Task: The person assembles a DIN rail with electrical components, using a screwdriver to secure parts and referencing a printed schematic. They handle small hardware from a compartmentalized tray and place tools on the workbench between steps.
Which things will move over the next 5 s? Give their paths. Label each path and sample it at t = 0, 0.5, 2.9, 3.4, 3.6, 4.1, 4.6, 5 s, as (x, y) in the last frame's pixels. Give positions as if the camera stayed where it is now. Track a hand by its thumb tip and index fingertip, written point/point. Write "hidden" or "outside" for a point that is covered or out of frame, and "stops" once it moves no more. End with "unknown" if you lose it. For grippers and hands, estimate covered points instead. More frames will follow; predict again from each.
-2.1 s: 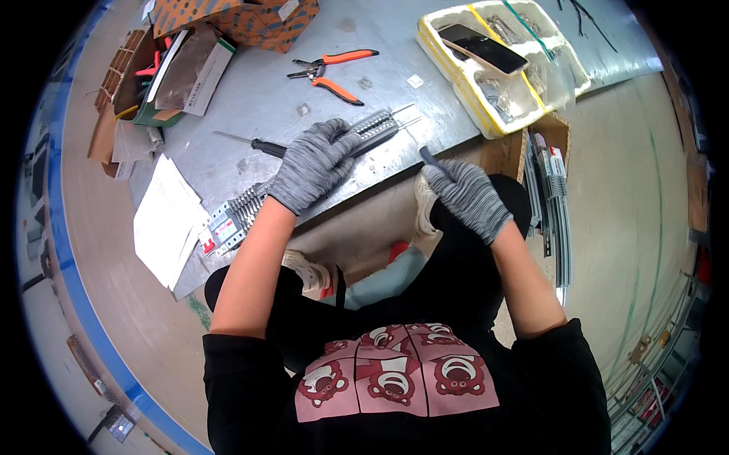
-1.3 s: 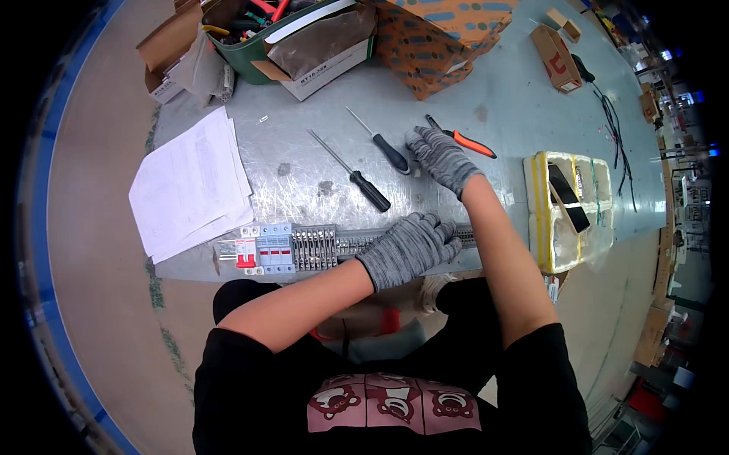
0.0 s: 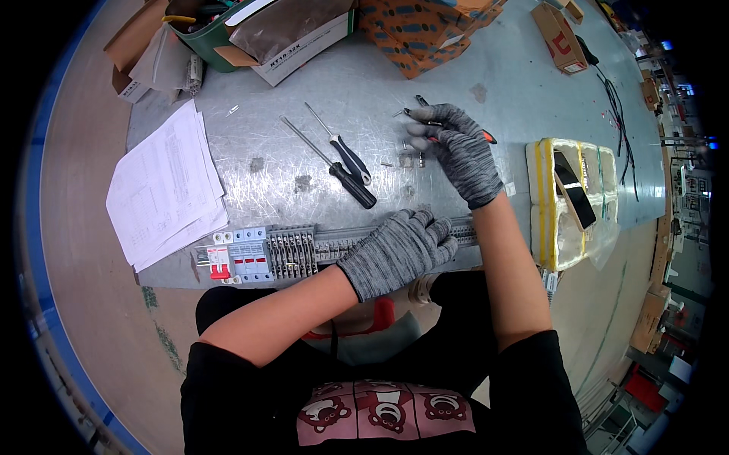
small metal terminal jumper: (421, 162) (419, 154) (504, 224) (488, 233) (483, 235) (472, 237) (465, 235) hidden
left hand: (436, 258)/(450, 243) (433, 255)/(448, 240) (417, 255)/(442, 244) (416, 254)/(441, 243) (420, 256)/(441, 244) stops
right hand: (436, 129)/(421, 115) (416, 162)/(432, 156) (511, 217)/(510, 202) (495, 234)/(492, 227) (484, 241)/(485, 233) (476, 245)/(477, 235) (469, 243)/(471, 234) (469, 240)/(474, 233)

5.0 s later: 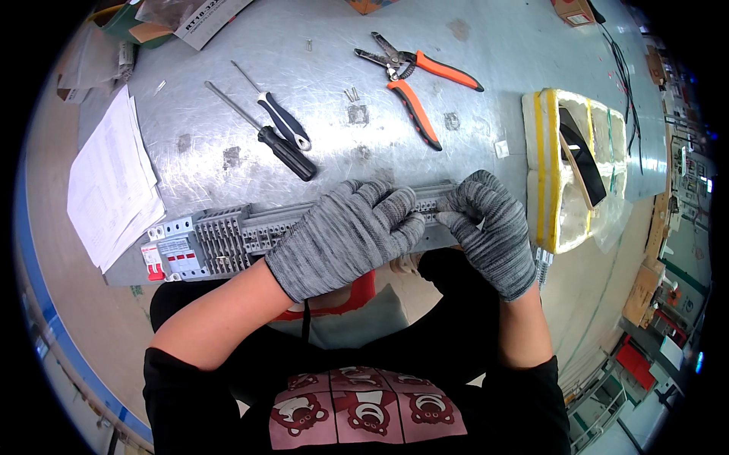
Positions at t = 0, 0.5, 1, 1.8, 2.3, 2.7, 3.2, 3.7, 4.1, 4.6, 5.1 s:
left hand: (386, 240)/(415, 222) (390, 243)/(416, 224) (393, 245)/(417, 223) (396, 244)/(417, 221) (396, 242)/(418, 219) (395, 243)/(417, 219) (396, 243)/(418, 218) (395, 246)/(417, 221) (407, 236)/(419, 215) (420, 229)/(422, 215) (438, 221)/(439, 202)
right hand: (445, 214)/(451, 206) (448, 215)/(453, 207) (449, 217)/(452, 207) (452, 216)/(456, 206) (449, 215)/(453, 204) (446, 217)/(452, 206) (447, 217)/(452, 207) (452, 214)/(455, 205) (458, 211)/(465, 189) (469, 206)/(475, 175) (492, 205)/(498, 176)

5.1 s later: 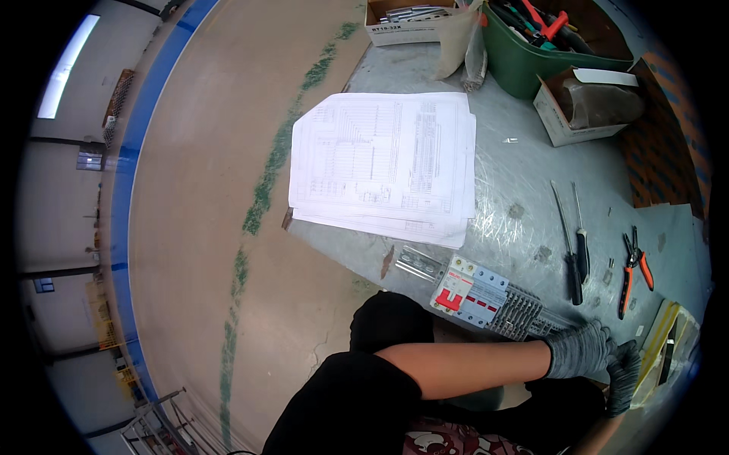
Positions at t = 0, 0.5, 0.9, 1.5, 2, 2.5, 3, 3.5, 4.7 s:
left hand: (594, 359)/(600, 347) (599, 363)/(604, 350) (599, 364)/(603, 352) (599, 363)/(604, 351) (599, 365)/(602, 355) (575, 358)/(589, 349) stops
right hand: (608, 361)/(621, 343) (606, 364)/(620, 344) (608, 363)/(626, 339) (609, 366)/(628, 340) (608, 366)/(622, 350) (598, 358)/(608, 353) (602, 359)/(612, 352) (601, 356)/(611, 348) (602, 359)/(611, 354)

